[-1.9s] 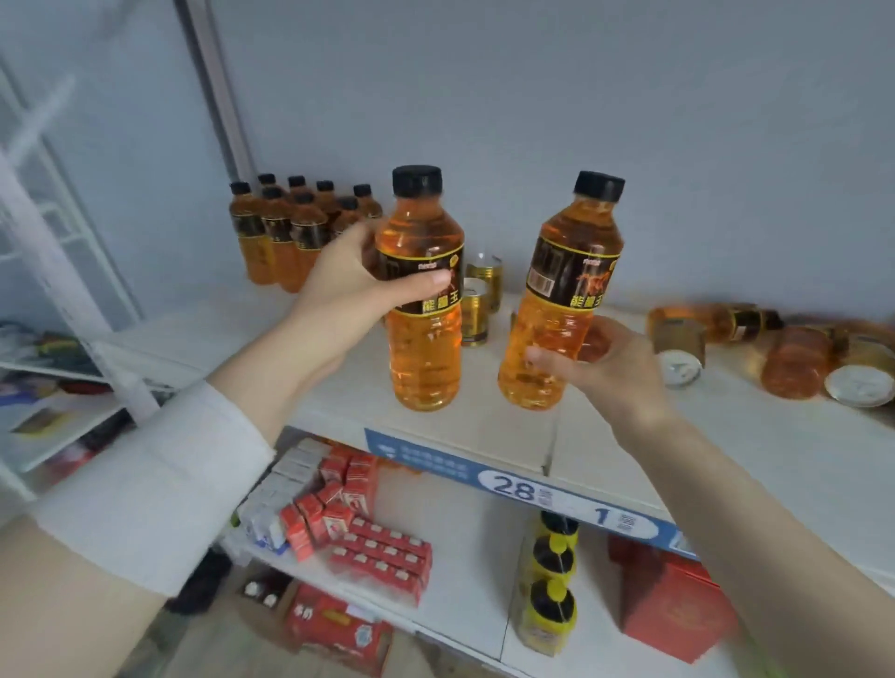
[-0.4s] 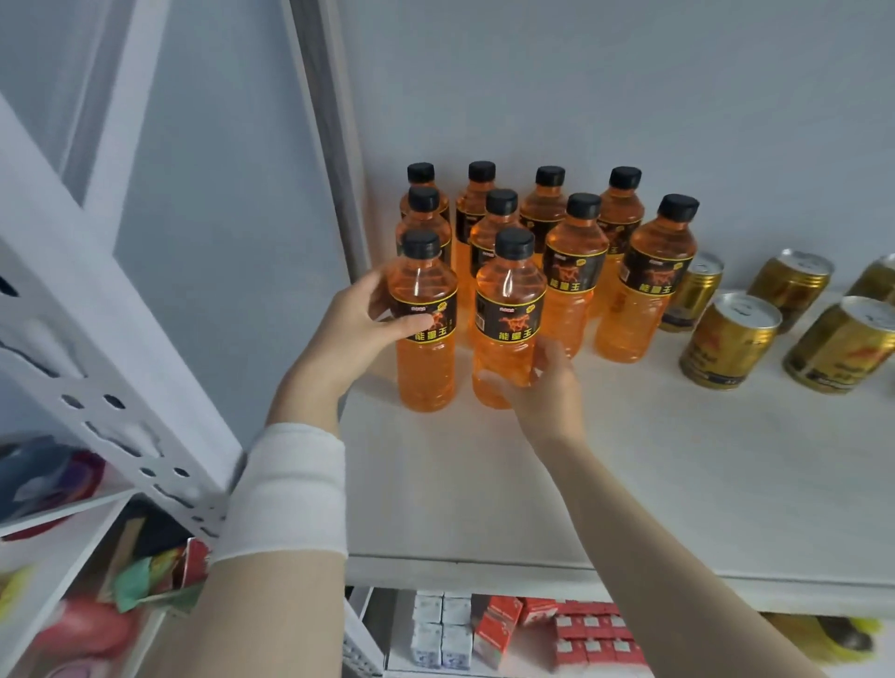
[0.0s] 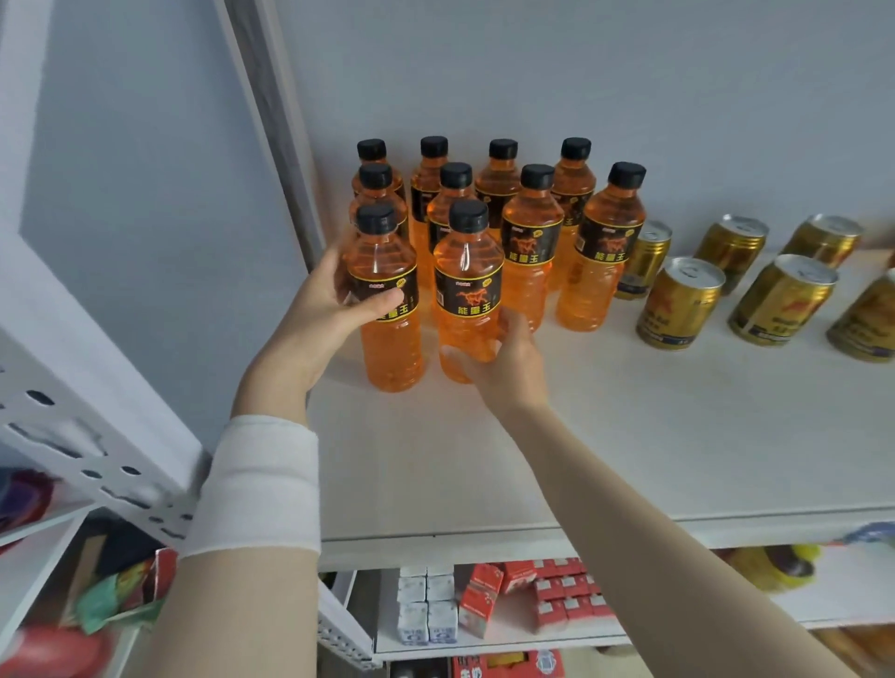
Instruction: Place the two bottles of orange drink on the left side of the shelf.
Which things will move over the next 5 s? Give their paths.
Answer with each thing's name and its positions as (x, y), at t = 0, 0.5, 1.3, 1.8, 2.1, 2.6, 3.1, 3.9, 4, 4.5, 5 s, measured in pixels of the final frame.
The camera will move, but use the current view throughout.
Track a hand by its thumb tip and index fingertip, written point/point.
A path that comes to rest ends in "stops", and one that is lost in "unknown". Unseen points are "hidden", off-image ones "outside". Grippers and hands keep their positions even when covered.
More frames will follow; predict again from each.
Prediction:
left hand: (412, 293)/(381, 234) (834, 217)/(805, 88) outside outside outside outside outside outside outside outside outside
right hand: (440, 345)/(495, 303) (866, 261)/outside outside outside outside outside outside outside outside outside outside

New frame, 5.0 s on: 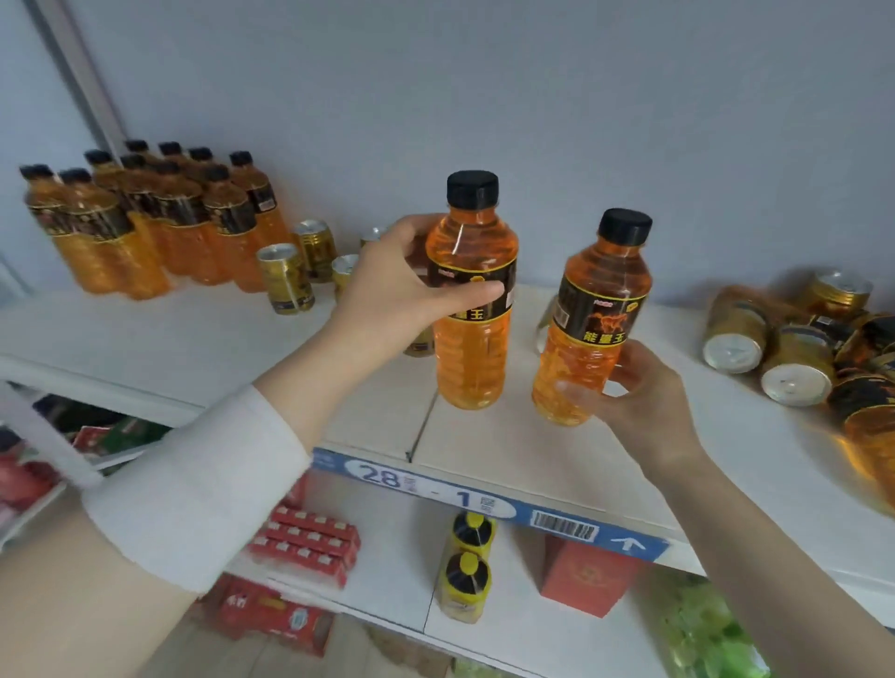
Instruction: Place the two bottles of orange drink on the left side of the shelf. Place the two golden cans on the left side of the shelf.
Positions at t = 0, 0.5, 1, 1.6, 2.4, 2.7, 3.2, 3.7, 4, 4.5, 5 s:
orange drink bottle with black cap: (471, 294) (85, 290) (144, 263) (180, 252) (183, 225) (183, 225) hidden hidden hidden hidden hidden
orange drink bottle with black cap: (593, 319) (233, 305) (205, 262) (209, 253) (180, 238) (180, 238) hidden hidden hidden hidden hidden
golden can: (547, 327) (547, 327) (547, 327) (547, 327) (547, 327) (547, 327) (547, 327) (568, 323) (572, 318) stops
golden can: (736, 333) (736, 333) (736, 333) (736, 333) (736, 333) (736, 333) (736, 333) (729, 344) (711, 337) (662, 331) (664, 329)
left hand: (507, 294)/(463, 225) (62, 280)/(49, 222) (121, 246)/(117, 203) (145, 233)/(149, 193) (268, 228)/(278, 151) (466, 298)/(484, 222) (610, 300)/(616, 244) (593, 331)/(533, 293) (596, 334)/(548, 304) (583, 313)/(549, 273) (599, 321)/(553, 284)
right hand: (555, 383)/(585, 343) (201, 358)/(249, 324) (183, 297)/(229, 274) (193, 291)/(238, 268) (395, 291)/(431, 221) (613, 372)/(683, 295) (737, 366)/(792, 312) (702, 348)/(762, 316) (711, 349)/(738, 311) (671, 304)/(689, 283) (635, 338)/(702, 310)

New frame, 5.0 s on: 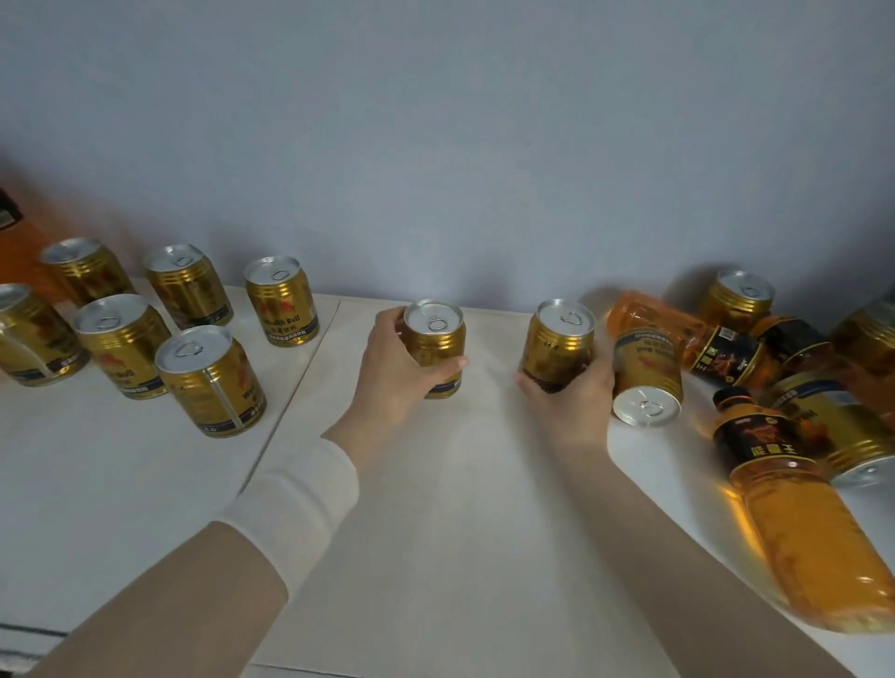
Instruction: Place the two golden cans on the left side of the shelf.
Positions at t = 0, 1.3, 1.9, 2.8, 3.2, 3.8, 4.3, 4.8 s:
golden can: (434, 348) (382, 302) stops
golden can: (558, 344) (353, 388) stops
golden can: (646, 375) (646, 375) (646, 375) (646, 375) (663, 370) (640, 384) (581, 426) (577, 423)
golden can: (834, 425) (834, 425) (834, 425) (834, 425) (828, 416) (869, 381) (701, 447) (689, 434)
left hand: (466, 360)/(411, 310) (386, 328)/(392, 286) (426, 247)/(422, 169) (807, 438)/(735, 400) (702, 405)/(627, 342) (652, 391)/(624, 336) (602, 423)/(584, 359) (606, 437)/(550, 370)
right hand: (516, 373)/(592, 330) (326, 424)/(379, 372) (503, 345)/(545, 303) (841, 411)/(863, 380) (801, 445)/(886, 403) (864, 396)/outside (684, 459)/(669, 368) (643, 455)/(715, 408)

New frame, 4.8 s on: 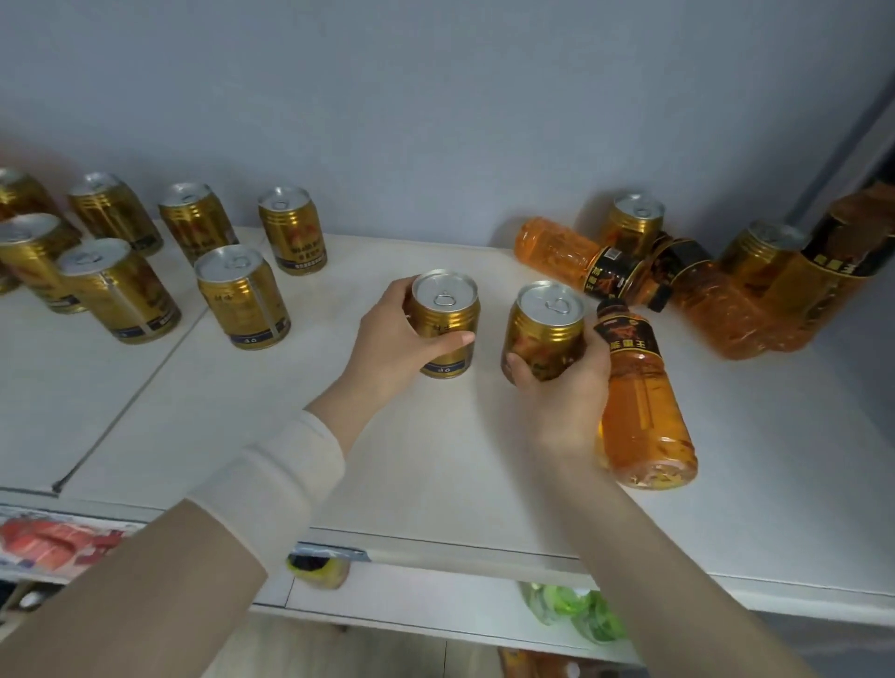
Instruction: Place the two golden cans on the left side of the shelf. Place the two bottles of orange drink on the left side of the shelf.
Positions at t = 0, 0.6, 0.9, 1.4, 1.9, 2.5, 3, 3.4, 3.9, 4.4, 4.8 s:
golden can: (443, 323) outside outside outside outside stops
golden can: (545, 333) (152, 349) outside outside outside stops
orange drink bottle with black cap: (587, 264) (587, 264) (587, 264) (587, 264) (587, 264) (587, 264) (592, 266) (589, 268) (582, 256) (556, 282) (547, 286)
orange drink bottle with black cap: (640, 398) (640, 398) (640, 398) (640, 398) (640, 398) (640, 398) (639, 403) (666, 410) (697, 332) (696, 346) (697, 345)
left hand: (470, 336)/(431, 280) outside outside outside outside (510, 319)/(517, 228) (572, 287)/(585, 246) (583, 289)/(605, 236) (603, 282)/(572, 247) (604, 298)/(541, 245) (572, 284)/(541, 227)
right hand: (509, 354)/(580, 314) (107, 385)/(196, 312) outside outside/(1, 328) (13, 286)/(82, 207) (635, 376)/(713, 305) (588, 361)/(644, 374) (638, 357)/(667, 379) (659, 345)/(714, 303) (637, 380)/(706, 319) (640, 395)/(697, 336)

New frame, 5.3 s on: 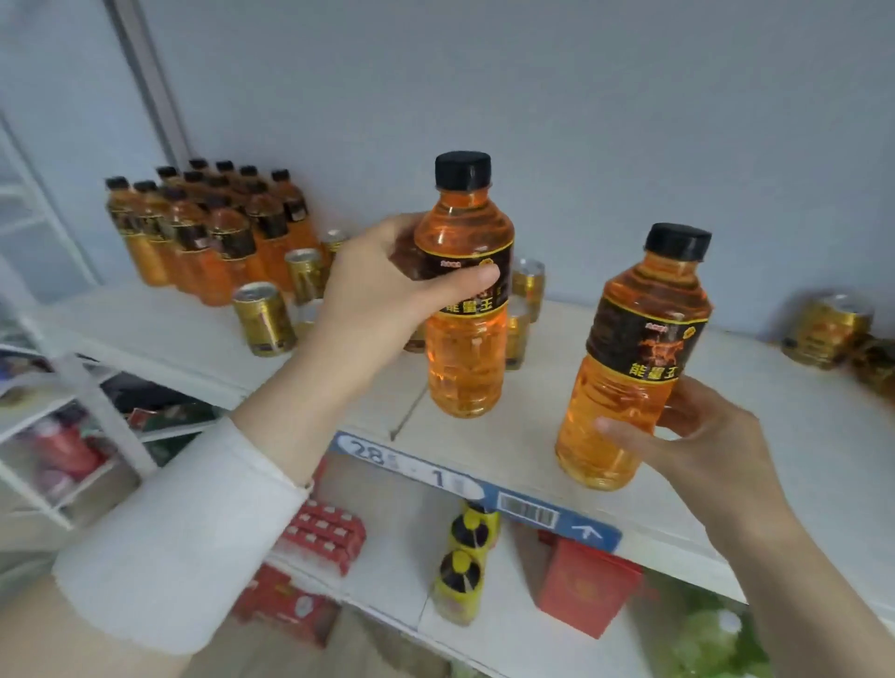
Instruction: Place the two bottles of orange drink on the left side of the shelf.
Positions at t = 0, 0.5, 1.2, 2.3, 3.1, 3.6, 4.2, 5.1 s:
orange drink bottle with black cap: (464, 287) (9, 321) (77, 259) (75, 249) stops
orange drink bottle with black cap: (636, 358) (168, 322) (141, 274) (105, 242) stops
left hand: (499, 276)/(467, 219) (20, 305)/outside (69, 247)/(71, 222) (39, 179)/(35, 137) (497, 314)/(534, 250) (805, 365)/(827, 312) outside/(883, 372) outside
right hand: (588, 422)/(623, 378) (112, 381)/(173, 340) (106, 300)/(157, 280) (118, 249)/(169, 220) (621, 428)/(686, 351) outside outside outside

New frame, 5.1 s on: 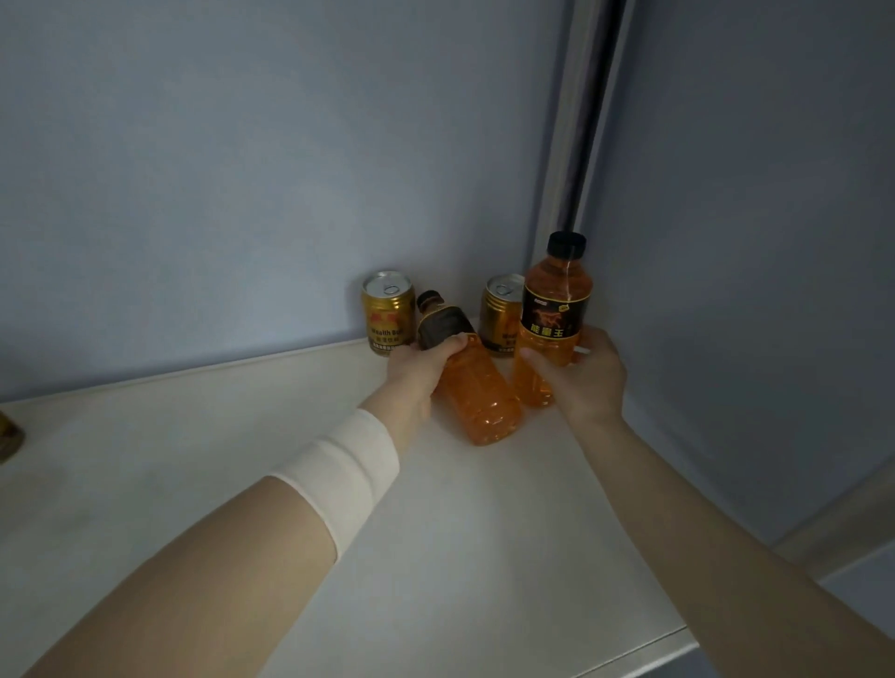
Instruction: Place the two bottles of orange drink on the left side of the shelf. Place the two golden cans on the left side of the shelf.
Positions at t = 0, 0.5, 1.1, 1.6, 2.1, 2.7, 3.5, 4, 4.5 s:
orange drink bottle with black cap: (468, 369) (456, 373) (452, 380) outside hidden hidden hidden hidden hidden
orange drink bottle with black cap: (551, 320) (542, 355) (540, 356) (118, 474) hidden hidden hidden hidden hidden
left hand: (474, 332)/(447, 336) (481, 393)/(430, 317) (483, 371)/(444, 320) outside unknown
right hand: (521, 347)/(564, 322) (514, 392)/(553, 354) (506, 399)/(542, 360) (99, 582)/(170, 481) unknown

